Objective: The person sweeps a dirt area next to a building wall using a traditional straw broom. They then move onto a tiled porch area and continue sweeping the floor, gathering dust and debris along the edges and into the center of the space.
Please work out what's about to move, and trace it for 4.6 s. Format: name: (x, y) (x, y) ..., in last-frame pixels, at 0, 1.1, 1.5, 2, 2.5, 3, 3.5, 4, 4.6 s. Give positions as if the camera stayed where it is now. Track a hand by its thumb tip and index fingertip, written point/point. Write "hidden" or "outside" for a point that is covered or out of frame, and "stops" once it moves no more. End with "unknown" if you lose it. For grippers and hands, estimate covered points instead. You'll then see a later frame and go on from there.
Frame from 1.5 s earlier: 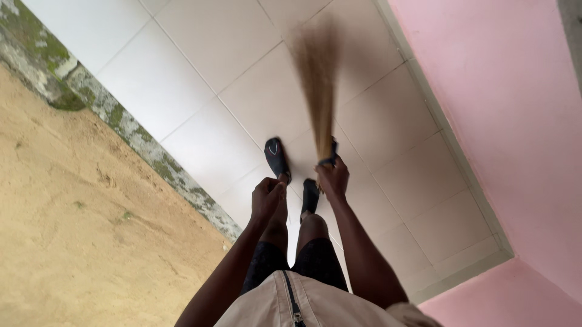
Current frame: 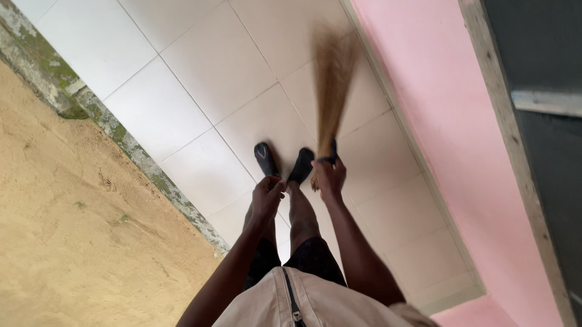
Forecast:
straw hand broom: (330, 104) (267, 50) (301, 54) outside outside (246, 56) outside (210, 47) (224, 130)
left hand: (282, 182)/(283, 183) (240, 126)/(242, 131) (227, 107)/(230, 112) (231, 83)/(237, 90) (250, 40)/(256, 47) (242, 49)/(250, 57) (245, 70)/(253, 74) (247, 98)/(254, 99) (243, 114)/(250, 115)
right hand: (314, 162)/(324, 154) (268, 104)/(273, 104) (274, 79)/(280, 86) (268, 27)/(273, 20) outside (292, 14)/(278, 18) outside (256, 20)/(249, 12) (256, 90)/(243, 88)

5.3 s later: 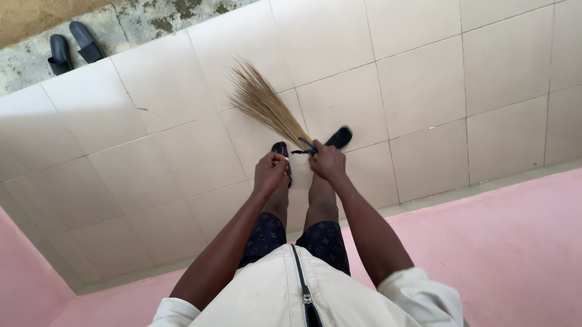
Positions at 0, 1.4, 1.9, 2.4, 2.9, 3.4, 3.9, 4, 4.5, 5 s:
straw hand broom: (277, 114) outside outside (358, 20) outside outside outside outside outside outside
left hand: (287, 158)/(285, 161) (317, 66)/(316, 72) (315, 42)/(313, 49) (343, 35)/(340, 41) (386, 38)/(380, 45) (414, 19)/(405, 27) (441, 18)/(434, 24) (441, 18)/(434, 24) outside/(425, 0) outside
right hand: (311, 157)/(314, 143) (357, 55)/(370, 40) (397, 35)/(399, 41) (384, 81)/(391, 67) (428, 67)/(444, 50) (473, 32)/(480, 35) (439, 55)/(443, 48) (458, 39)/(463, 38) (459, 46)/(482, 27) (506, 26)/(522, 34)

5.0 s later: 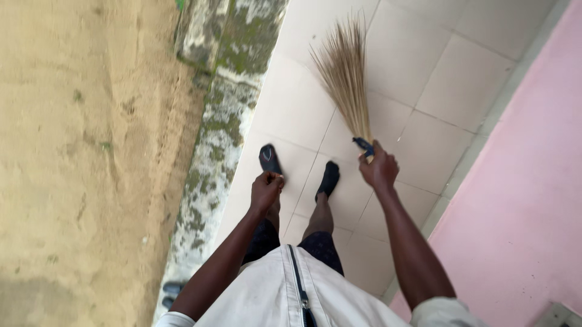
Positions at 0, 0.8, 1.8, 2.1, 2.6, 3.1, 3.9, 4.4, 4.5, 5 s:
straw hand broom: (351, 95) (344, 196) (364, 312) outside outside outside (424, 258) (417, 209) (415, 211) (377, 131)
left hand: (282, 177)/(281, 179) (354, 187)/(357, 195) (364, 268)/(371, 281) (370, 288)/(365, 303) (371, 293)/(371, 299) (387, 307)/(373, 315) (399, 298)/(394, 287) (376, 221)/(362, 216) (375, 210)/(361, 206) (356, 176)/(346, 176)
right hand: (360, 156)/(374, 143) (366, 301)/(370, 288) outside outside outside outside outside/(382, 310) (371, 238)/(371, 238) (374, 226)/(375, 226) (358, 174)/(358, 171)

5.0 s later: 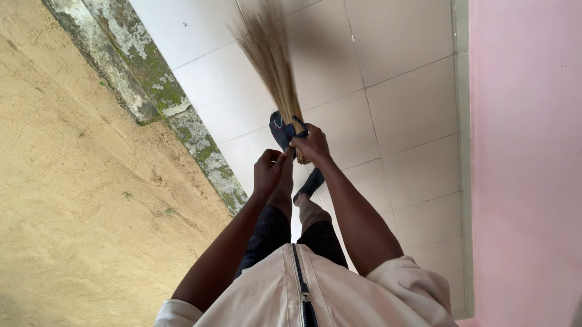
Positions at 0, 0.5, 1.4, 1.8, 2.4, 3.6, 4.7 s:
straw hand broom: (281, 84) (358, 100) (384, 30) (440, 37) outside outside outside
left hand: (284, 153)/(280, 156) (301, 141)/(296, 145) (355, 111)/(348, 115) (381, 92)/(372, 96) (372, 43)/(364, 52) outside outside
right hand: (294, 143)/(298, 135) (331, 125)/(333, 127) (369, 93)/(375, 88) (404, 93)/(404, 89) (391, 35)/(394, 20) outside outside

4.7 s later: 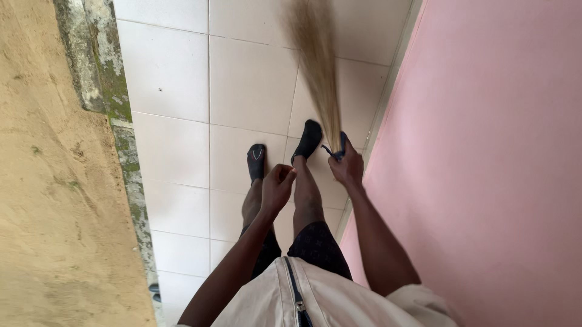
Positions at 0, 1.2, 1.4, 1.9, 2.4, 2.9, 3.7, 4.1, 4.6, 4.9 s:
straw hand broom: (323, 82) (331, 57) (349, 100) outside outside (270, 8) (175, 73) (134, 181) (141, 265) (121, 315)
left hand: (294, 170)/(292, 173) (291, 122)/(290, 126) (279, 113)/(278, 118) (276, 91)/(275, 98) (296, 81)/(295, 89) (300, 97)/(300, 104) (242, 141)/(257, 145) (186, 177)/(206, 171) (192, 204)/(198, 202) (163, 240)/(169, 245)
right hand: (333, 160)/(343, 136) (313, 120)/(317, 117) (325, 99)/(324, 102) (332, 58)/(334, 60) (325, 65)/(329, 53) (309, 71)/(308, 63) (236, 129)/(233, 119) (205, 230)/(197, 201) outside outside

